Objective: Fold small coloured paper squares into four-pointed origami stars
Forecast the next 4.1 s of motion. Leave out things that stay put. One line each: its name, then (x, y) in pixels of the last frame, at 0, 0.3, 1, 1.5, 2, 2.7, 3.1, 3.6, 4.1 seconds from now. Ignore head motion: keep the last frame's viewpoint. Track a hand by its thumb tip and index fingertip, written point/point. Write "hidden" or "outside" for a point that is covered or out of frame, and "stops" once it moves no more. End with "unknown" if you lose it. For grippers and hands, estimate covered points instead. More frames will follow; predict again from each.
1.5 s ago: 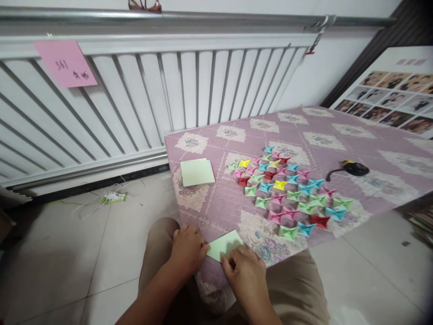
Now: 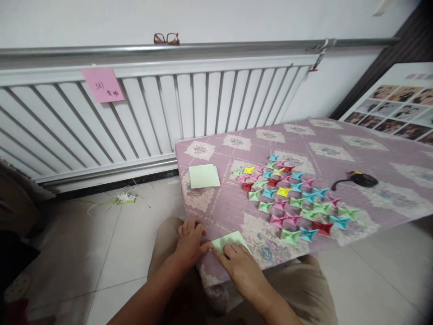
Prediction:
left hand: (209, 243)/(204, 234) (204, 243)/(205, 236) (199, 241)/(203, 235) (228, 291)/(230, 254) (226, 288)/(229, 254) (212, 251)/(217, 249) (213, 241)/(221, 244) (214, 262)/(223, 248) (220, 264)/(229, 258)
right hand: (223, 258)/(213, 249) (223, 258)/(212, 251) (237, 272)/(226, 265) (239, 275)/(226, 264) (243, 269)/(235, 261) (230, 259)/(227, 257) unknown

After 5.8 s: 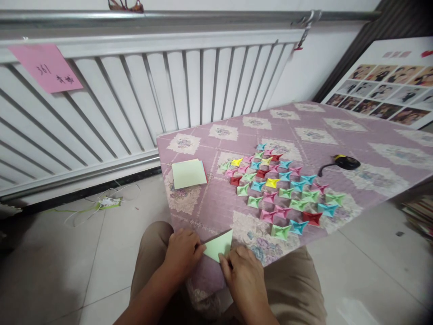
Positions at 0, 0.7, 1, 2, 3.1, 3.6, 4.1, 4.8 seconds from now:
left hand: (202, 244)/(198, 248) (203, 245)/(197, 248) (203, 245)/(197, 248) (210, 255)/(220, 250) (204, 264)/(214, 255) (190, 264)/(205, 254) (188, 258)/(199, 252) (197, 256)/(196, 252)
right hand: (222, 255)/(228, 265) (223, 254)/(227, 264) (223, 255)/(227, 264) (225, 256)/(228, 264) (211, 277)/(212, 259) (225, 282)/(221, 266) (228, 282)/(224, 268) (222, 266)/(223, 261)

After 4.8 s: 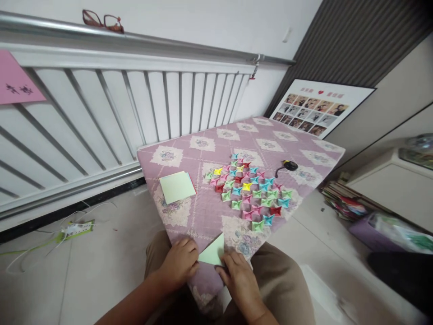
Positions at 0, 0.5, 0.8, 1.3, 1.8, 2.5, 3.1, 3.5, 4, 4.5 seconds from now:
light green origami paper: (213, 253) (214, 250) (212, 252) (216, 258) (216, 265) (221, 270) (225, 249) (232, 255) (236, 265) (237, 270)
left hand: (198, 264)/(196, 260) (204, 258)/(205, 251) (207, 257)/(203, 247) (205, 258)/(206, 252) (209, 269)/(206, 254) (209, 263)/(216, 250) (217, 245)/(213, 253) (222, 253)/(219, 252) (225, 261)/(225, 259) (224, 264)/(226, 260)
right hand: (220, 266)/(220, 262) (221, 260)/(221, 260) (220, 254)/(213, 233) (217, 256)/(215, 245) (219, 258)/(216, 252) (224, 262)/(224, 265) (225, 247)/(232, 252) (247, 250)/(238, 247) (253, 268)/(241, 257) (255, 271)/(241, 261)

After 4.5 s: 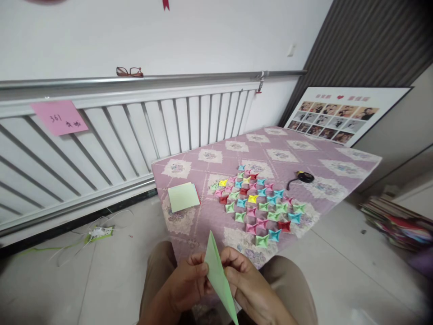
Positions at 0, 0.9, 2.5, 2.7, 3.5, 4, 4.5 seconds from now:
light green origami paper: (218, 273) (216, 276) (222, 266) (219, 268) (218, 273) (222, 268) (228, 252)
right hand: (228, 271)/(222, 265) (225, 271)/(221, 266) (222, 265)/(216, 269) (222, 266)/(214, 272) (226, 282)/(219, 287) (228, 284)/(226, 288) (231, 258)/(226, 259)

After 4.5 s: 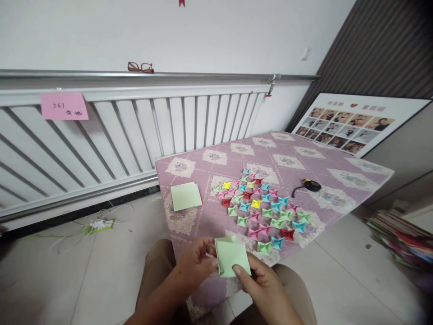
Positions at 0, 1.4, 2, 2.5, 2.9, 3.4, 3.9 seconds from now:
light green origami paper: (231, 257) (240, 254) (236, 259) (235, 260) (230, 254) (234, 276) (232, 281)
left hand: (219, 264)/(217, 249) (217, 261)/(217, 269) (219, 262)/(216, 263) (218, 264)/(220, 259) (213, 259)/(214, 258) (215, 271)/(220, 267) (216, 274)/(221, 271)
right hand: (234, 264)/(228, 264) (234, 266)/(233, 256) (227, 271)/(225, 265) (228, 272)/(225, 255) (237, 283)/(234, 260) (242, 277)/(230, 271) (231, 276)/(224, 271)

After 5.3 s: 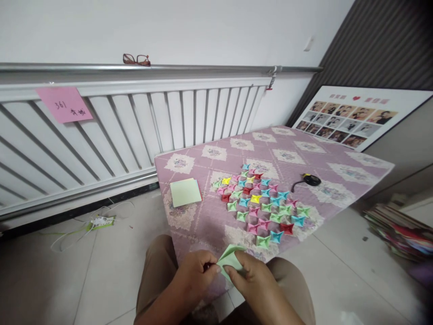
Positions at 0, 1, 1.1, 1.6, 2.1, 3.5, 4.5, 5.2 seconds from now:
light green origami paper: (231, 260) (222, 246) (223, 248) (223, 248) (223, 249) (223, 251) (224, 252) (227, 257)
left hand: (217, 266)/(217, 272) (218, 263)/(217, 268) (220, 266)/(218, 271) (223, 266)/(221, 275) (227, 269)/(229, 258) (223, 262)/(218, 270) (225, 264)/(224, 271) (226, 272)/(232, 267)
right hand: (225, 265)/(230, 273) (232, 262)/(230, 267) (234, 263)/(231, 269) (237, 258)/(239, 254) (226, 262)/(223, 263) (238, 255)/(241, 269) (238, 255)/(243, 271) (235, 264)/(231, 262)

